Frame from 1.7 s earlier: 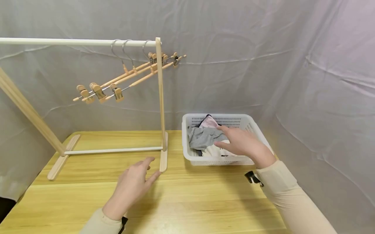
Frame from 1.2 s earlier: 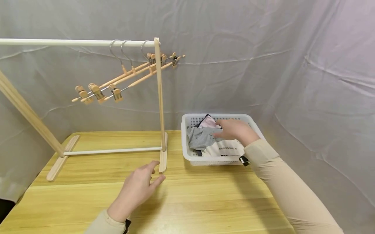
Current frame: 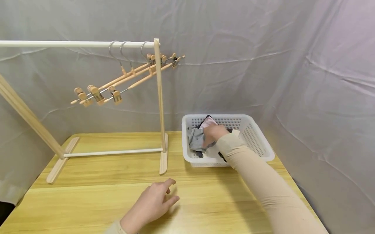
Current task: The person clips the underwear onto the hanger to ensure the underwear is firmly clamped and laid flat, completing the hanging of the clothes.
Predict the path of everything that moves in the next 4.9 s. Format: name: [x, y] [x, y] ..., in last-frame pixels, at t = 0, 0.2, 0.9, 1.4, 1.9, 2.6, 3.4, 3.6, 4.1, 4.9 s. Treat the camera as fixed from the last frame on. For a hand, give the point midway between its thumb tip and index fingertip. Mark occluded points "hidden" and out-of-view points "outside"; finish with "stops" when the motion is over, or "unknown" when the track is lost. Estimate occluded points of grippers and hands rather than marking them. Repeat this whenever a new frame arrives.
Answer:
gray underwear with white waistband: [199, 140] [198, 141] [198, 141] [201, 139] [203, 138] [210, 137] [209, 134] [207, 133] [192, 131] [166, 150]
left hand: [179, 191] [180, 195] [179, 198] [175, 193] [173, 191] [173, 185] [177, 177] [179, 174] [179, 169] [159, 164]
right hand: [206, 142] [206, 145] [209, 144] [213, 144] [212, 138] [216, 125] [215, 114] [214, 111] [206, 105] [170, 112]

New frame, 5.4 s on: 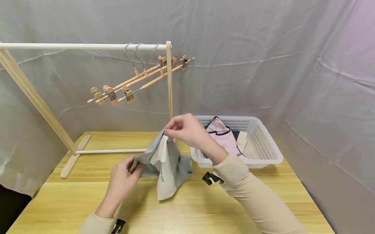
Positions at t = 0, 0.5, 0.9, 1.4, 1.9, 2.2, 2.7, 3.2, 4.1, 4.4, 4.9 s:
gray underwear with white waistband: [164, 164] [160, 172] [156, 175] [152, 176] [153, 176] [154, 177] [150, 182] [150, 188] [153, 187] [152, 187] [143, 186]
left hand: [145, 163] [133, 168] [129, 169] [128, 172] [144, 187] [138, 175] [146, 151] [155, 156] [138, 192] [133, 189] [129, 170]
right hand: [166, 133] [159, 149] [163, 156] [168, 172] [174, 182] [175, 190] [164, 214] [158, 200] [171, 172] [171, 176] [168, 194]

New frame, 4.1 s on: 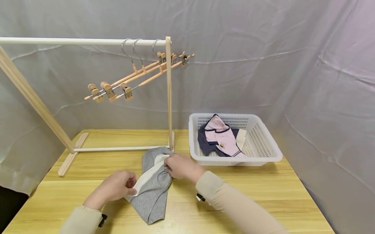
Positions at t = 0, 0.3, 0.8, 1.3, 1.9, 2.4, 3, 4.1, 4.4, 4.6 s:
gray underwear with white waistband: [152, 185] [151, 185] [142, 185] [145, 185] [145, 185] [146, 186] [146, 185] [137, 184] [134, 171] [140, 168]
left hand: [137, 190] [131, 188] [128, 168] [126, 184] [124, 183] [123, 181] [126, 187] [98, 171] [89, 144] [106, 140]
right hand: [170, 170] [170, 174] [167, 193] [169, 172] [174, 178] [175, 172] [178, 171] [181, 167] [174, 143] [167, 139]

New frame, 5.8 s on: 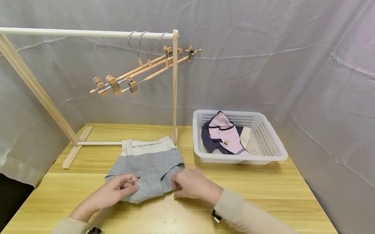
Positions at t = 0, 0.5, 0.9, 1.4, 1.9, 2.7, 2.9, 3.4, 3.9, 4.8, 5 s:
gray underwear with white waistband: [146, 168] [145, 168] [144, 166] [143, 168] [148, 174] [145, 180] [146, 179] [145, 180] [140, 181] [138, 185] [137, 185]
left hand: [138, 190] [133, 180] [132, 177] [152, 197] [146, 195] [120, 167] [129, 157] [127, 164] [126, 165] [126, 170] [123, 172]
right hand: [177, 195] [170, 184] [175, 174] [176, 172] [181, 182] [174, 190] [169, 173] [168, 170] [160, 175] stops

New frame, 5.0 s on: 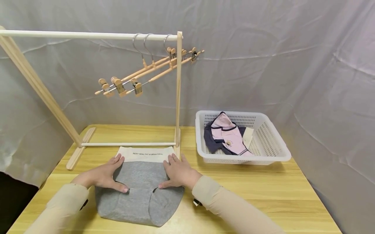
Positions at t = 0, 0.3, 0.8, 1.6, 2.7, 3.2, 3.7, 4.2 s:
left hand: [126, 173] [121, 176] [123, 166] [128, 108] [135, 88] [142, 85] [150, 86] [153, 90]
right hand: [162, 173] [161, 175] [161, 173] [172, 143] [180, 130] [180, 129] [179, 127] [177, 127]

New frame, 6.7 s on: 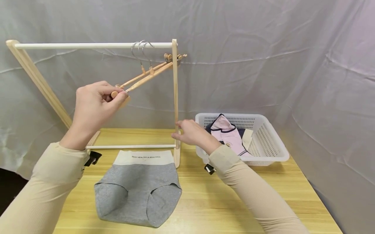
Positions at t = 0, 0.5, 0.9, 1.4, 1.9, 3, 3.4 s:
wooden clip hanger: [150, 77] [145, 84] [143, 96] [140, 109] [137, 121] [138, 147] [140, 147]
left hand: [127, 96] [120, 103] [118, 114] [114, 128] [112, 138] [114, 159] [118, 156]
right hand: [174, 129] [174, 130] [174, 132] [173, 135] [171, 145] [173, 165] [173, 166]

